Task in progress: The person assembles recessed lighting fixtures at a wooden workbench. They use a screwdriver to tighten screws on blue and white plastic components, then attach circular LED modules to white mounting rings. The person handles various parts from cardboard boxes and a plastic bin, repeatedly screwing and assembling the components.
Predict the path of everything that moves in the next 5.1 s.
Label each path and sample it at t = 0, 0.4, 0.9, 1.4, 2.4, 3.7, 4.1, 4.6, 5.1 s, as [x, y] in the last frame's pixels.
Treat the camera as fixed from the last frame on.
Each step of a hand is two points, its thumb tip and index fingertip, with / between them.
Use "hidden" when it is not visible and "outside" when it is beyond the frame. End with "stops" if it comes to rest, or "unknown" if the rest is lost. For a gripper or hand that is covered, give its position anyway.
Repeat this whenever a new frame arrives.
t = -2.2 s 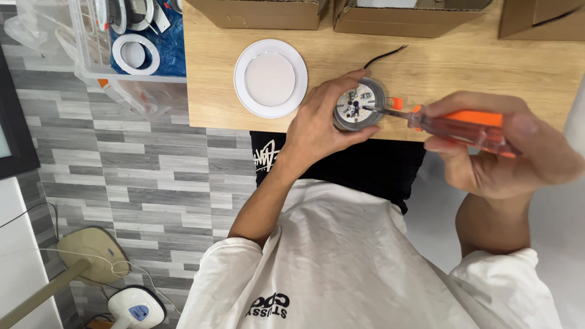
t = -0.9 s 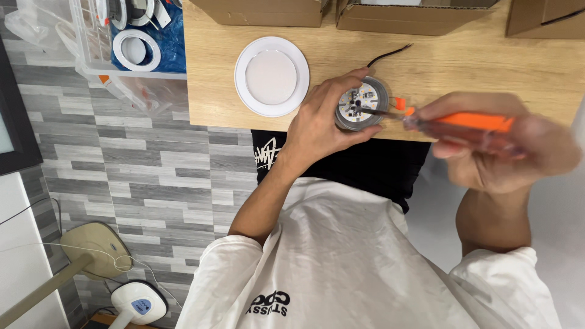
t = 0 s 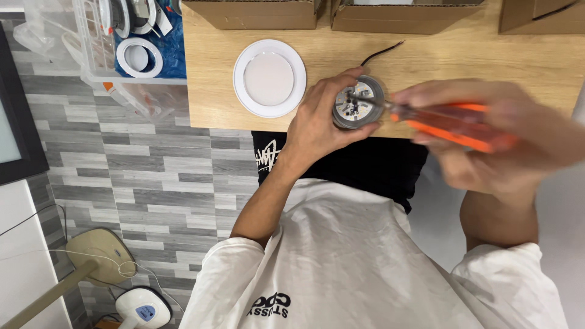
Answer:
orange-handled screwdriver: [434, 117] [451, 96] [444, 98] [441, 99] [406, 110] [410, 179] [438, 171] [468, 177] [502, 170]
round grey LED module with wire: [357, 101] [358, 103] [358, 104] [358, 104] [356, 101] [354, 149] [370, 132] [384, 134] [382, 115]
left hand: [380, 129]/[357, 89] [379, 131]/[356, 92] [379, 131]/[356, 93] [380, 131]/[356, 92] [375, 133]/[358, 90] [380, 214]/[353, 182] [371, 216]/[356, 162] [358, 207]/[387, 189] [396, 193]/[425, 200]
right hand: [438, 131]/[464, 102] [443, 97]/[461, 80] [442, 104]/[479, 83] [439, 101]/[482, 87] [420, 110]/[419, 127] [407, 155]/[388, 139] [414, 162]/[404, 143] [456, 178]/[438, 150] [463, 164]/[441, 112]

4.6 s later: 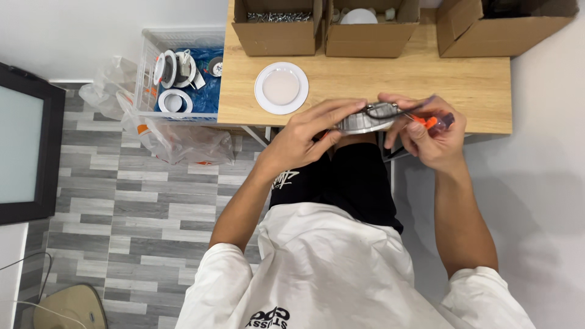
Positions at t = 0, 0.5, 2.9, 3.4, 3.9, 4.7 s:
orange-handled screwdriver: [428, 123] [439, 92] [332, 92] [340, 80] outside [374, 5]
round grey LED module with wire: [367, 118] [365, 85] outside stops
white mounting ring with silver trim: [281, 88] [281, 88] [283, 84] [289, 85] outside outside
white diffuser disc: [281, 87] [281, 87] [283, 80] [288, 80] outside outside
left hand: [347, 134]/[365, 110] [366, 81]/[382, 78] unknown
right hand: [419, 124]/[404, 108] [413, 91]/[393, 63] [287, 135]/[264, 84] [298, 112]/[280, 89] outside outside

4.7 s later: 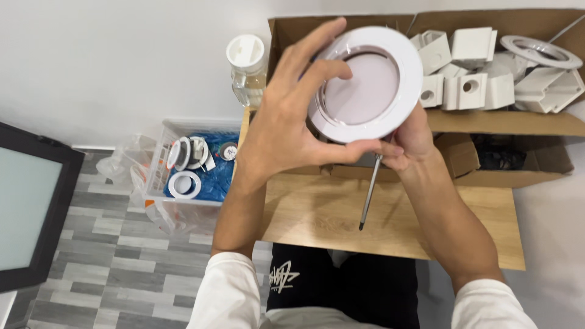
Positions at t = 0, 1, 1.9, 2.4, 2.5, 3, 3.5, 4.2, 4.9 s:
orange-handled screwdriver: [377, 169] [451, 99] [478, 102] [416, 117] [408, 119] [461, 100] [490, 103] [483, 103] [508, 103]
white mounting ring with silver trim: [364, 86] [337, 109] [313, 127] [296, 85] [312, 73] [388, 79] [408, 86] [410, 84] [413, 74]
white diffuser disc: [361, 89] [418, 82] [414, 106] [389, 125] [389, 132] [387, 142] stops
left hand: [382, 147]/[351, 83] [348, 202]/[325, 109] [287, 141]/[290, 162] [269, 86]/[278, 144] [283, 76]/[295, 129] [345, 84]/[366, 85] [371, 123]/[381, 62] [347, 94]/[365, 74] [346, 98]/[353, 42]
right hand: [397, 88]/[354, 86] [424, 77]/[429, 52] [415, 101]/[442, 83] [387, 125]/[392, 116] [383, 129]/[389, 117] [469, 74]/[420, 66] [446, 90]/[450, 42] [502, 66]/[444, 56] [453, 87]/[465, 56]

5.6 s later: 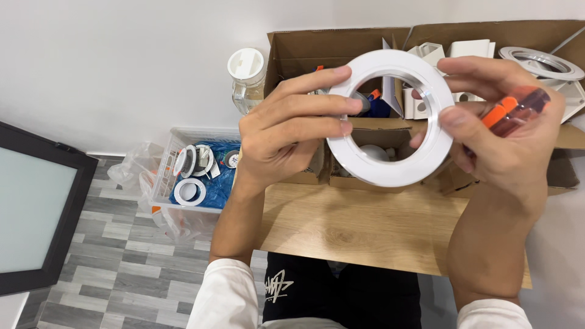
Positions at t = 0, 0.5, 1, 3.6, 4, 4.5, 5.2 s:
orange-handled screwdriver: [498, 119] [497, 119] [503, 118] [331, 221] [326, 217] [319, 213] [318, 211]
white mounting ring with silver trim: [390, 118] [395, 95] [397, 103] hidden hidden hidden hidden
plain white mounting ring: [189, 192] [189, 192] [189, 192] [189, 192] [189, 192] [192, 191] [201, 195]
left hand: [331, 119]/[349, 130] [331, 113]/[335, 90] [332, 107]/[337, 113] unknown
right hand: [452, 109]/[448, 71] [438, 104]/[469, 67] [449, 108]/[462, 91] [285, 242]/[296, 226] [272, 237]/[289, 224] [269, 233]/[282, 223] [266, 233]/[278, 223]

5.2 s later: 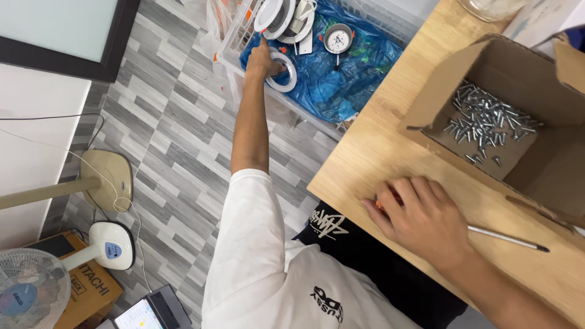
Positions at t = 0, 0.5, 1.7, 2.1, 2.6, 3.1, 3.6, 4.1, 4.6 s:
orange-handled screwdriver: [462, 227] [467, 229] outside outside outside outside outside outside outside
plain white mounting ring: [280, 72] [291, 86] [479, 283] outside outside hidden hidden hidden hidden
white diffuser disc: hidden [278, 71] [446, 227] [450, 224] [445, 220] [438, 207] outside outside outside
round grey LED module with orange clips: hidden [277, 71] [460, 259] [469, 257] [476, 264] [484, 279] [484, 279] [489, 271] [472, 253]
left hand: [292, 75]/[267, 41] [291, 71]/[281, 57] [458, 252]/[480, 220] [469, 278]/[487, 224] [466, 275]/[482, 236] [460, 268]/[469, 225] outside [509, 292]/[530, 269] [455, 276]/[490, 244]
right hand: [365, 203]/[388, 199] [371, 202]/[394, 203] [497, 304]/[487, 301] outside outside outside outside [562, 299]/[572, 302] [549, 291]/[557, 293]

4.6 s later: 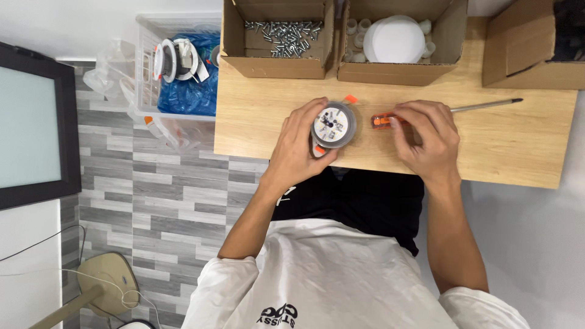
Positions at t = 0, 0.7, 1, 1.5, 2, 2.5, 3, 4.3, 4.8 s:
orange-handled screwdriver: [443, 111] [448, 110] [460, 111] [457, 111] [454, 111] [447, 109] [440, 111] [435, 120] [421, 130]
round grey LED module with orange clips: [333, 125] [353, 128] [352, 130] [352, 132] [354, 132] [354, 133] stops
left hand: [340, 151]/[327, 107] [352, 152]/[353, 113] [348, 157]/[348, 115] [354, 160]/[351, 123] [355, 161]/[353, 127] [356, 161]/[352, 129] [356, 160]/[352, 128] [362, 162]/[353, 134] [361, 162]/[353, 135]
right hand: [395, 120]/[395, 116] [383, 138]/[386, 115] [414, 127]/[416, 116] unknown

